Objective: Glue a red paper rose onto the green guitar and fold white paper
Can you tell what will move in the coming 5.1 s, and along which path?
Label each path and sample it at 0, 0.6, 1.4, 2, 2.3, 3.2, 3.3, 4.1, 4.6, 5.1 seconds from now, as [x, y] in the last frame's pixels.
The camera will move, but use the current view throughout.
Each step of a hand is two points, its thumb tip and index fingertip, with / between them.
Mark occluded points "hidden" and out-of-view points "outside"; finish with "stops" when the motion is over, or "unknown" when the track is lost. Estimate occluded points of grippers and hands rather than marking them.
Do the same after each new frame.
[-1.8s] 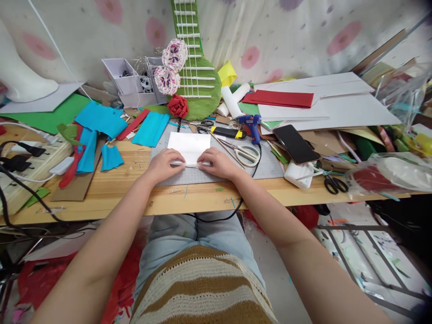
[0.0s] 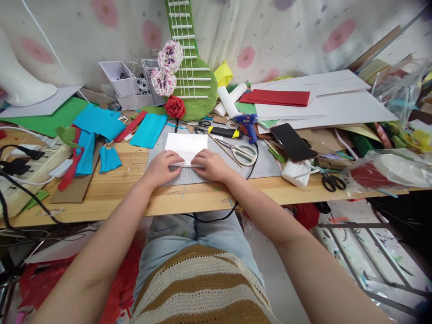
white folded paper: [186, 149] [186, 148] [185, 153] [183, 147] [185, 144] [183, 132] [181, 130] [182, 136] [182, 137] [178, 150]
left hand: [179, 168]/[184, 163] [176, 162]/[179, 163] [173, 145]/[161, 136] [173, 139]/[170, 137] [175, 135]/[172, 134] [171, 123]/[173, 126] [173, 125]/[174, 128] [175, 137]/[171, 132] [172, 134]/[169, 132] [173, 144]/[167, 141]
right hand: [195, 168]/[191, 167] [194, 167]/[194, 165] [203, 153]/[200, 148] [203, 147]/[207, 133] [200, 140]/[199, 140] [189, 135]/[188, 137] [186, 136]/[185, 141] [186, 141]/[188, 140] [188, 139]/[189, 139] [193, 147]/[196, 151]

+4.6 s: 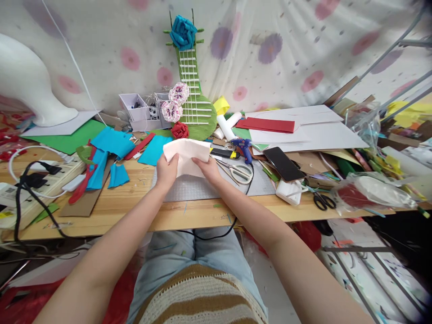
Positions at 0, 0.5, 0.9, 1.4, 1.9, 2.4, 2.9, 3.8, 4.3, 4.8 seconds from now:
white folded paper: [187, 157] [183, 169] [185, 165] [185, 154] [186, 157] [188, 166] [189, 169] stops
left hand: [179, 154]/[175, 152] [179, 163]/[174, 160] [180, 158]/[178, 156] [178, 155]/[175, 151] [177, 157]/[174, 153] [181, 164]/[179, 160] [179, 168]/[170, 158] [202, 183]/[200, 168] stops
right hand: [192, 159]/[193, 159] [196, 166]/[199, 169] [197, 164]/[196, 158] [194, 160]/[192, 156] [194, 160]/[191, 156] [198, 165]/[198, 161] [203, 168]/[203, 161] [204, 168]/[207, 156] [206, 166]/[210, 155] [204, 159]/[206, 148]

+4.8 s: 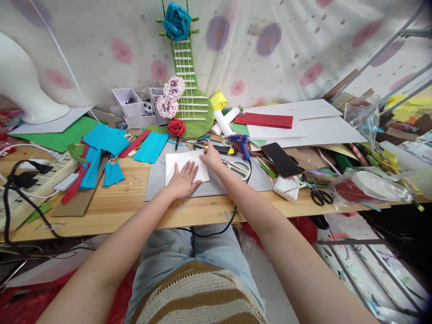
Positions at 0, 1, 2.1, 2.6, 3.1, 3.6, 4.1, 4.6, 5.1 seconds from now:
left hand: [200, 180]/[198, 167] [188, 175]/[184, 161] [192, 164]/[190, 155] [181, 164]/[168, 153] [185, 160]/[185, 152] [184, 160]/[184, 157] [182, 159]/[183, 156] [177, 160]/[180, 159] [171, 162]/[179, 164]
right hand: [201, 156]/[202, 144] [183, 168]/[184, 158] [187, 167]/[189, 155] [186, 167]/[189, 156] [186, 168]/[189, 156] [187, 168]/[189, 156] [193, 159]/[189, 148] [193, 158]/[191, 159] [193, 161]/[192, 163]

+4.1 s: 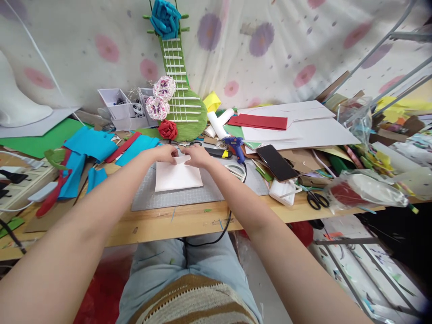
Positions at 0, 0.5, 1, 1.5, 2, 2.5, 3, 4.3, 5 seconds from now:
left hand: [175, 163]/[176, 160] [168, 164]/[172, 163] [162, 167]/[171, 168] [165, 167]/[170, 171] [162, 170]/[171, 170] [160, 161]/[169, 164] [181, 174]/[181, 158] [181, 173]/[179, 160] [181, 174]/[184, 167]
right hand: [186, 163]/[182, 152] [186, 162]/[184, 163] [186, 166]/[185, 167] [189, 167]/[187, 167] [192, 167]/[187, 167] [191, 167]/[190, 170] [193, 170]/[187, 166] [189, 167]/[188, 167] [190, 170]/[189, 170]

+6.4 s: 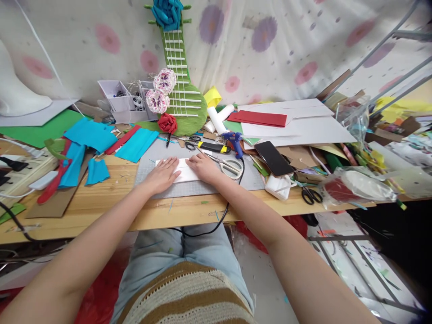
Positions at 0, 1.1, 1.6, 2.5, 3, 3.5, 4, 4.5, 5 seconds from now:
left hand: [180, 171]/[179, 161] [178, 176]/[170, 155] [167, 167]/[175, 160] [165, 163]/[171, 164] [165, 169]/[174, 162] [185, 174]/[184, 162] [183, 175]/[184, 163] [184, 176]/[184, 163] [178, 172]/[173, 155]
right hand: [192, 167]/[187, 163] [191, 167]/[183, 158] [190, 168]/[183, 158] [189, 164]/[189, 165] [191, 166]/[189, 166] [191, 170]/[187, 164] [192, 161]/[184, 158] [184, 157]/[180, 155] [184, 162]/[181, 161]

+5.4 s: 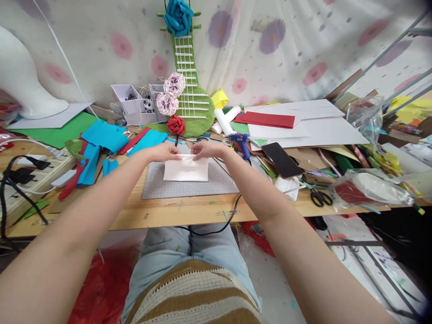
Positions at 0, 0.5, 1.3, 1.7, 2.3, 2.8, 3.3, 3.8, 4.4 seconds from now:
left hand: [182, 159]/[180, 160] [181, 160]/[179, 160] [180, 147]/[176, 146] [182, 157]/[180, 155] [175, 148]/[170, 139] [186, 151]/[184, 153] [191, 148]/[187, 139] [196, 165]/[193, 164] [183, 162]/[179, 161]
right hand: [195, 160]/[192, 157] [190, 162]/[188, 163] [192, 164]/[194, 166] [194, 166]/[195, 168] [195, 169]/[197, 168] [193, 166]/[196, 166] [194, 169]/[197, 168] [199, 171]/[200, 168] [198, 170]/[200, 170]

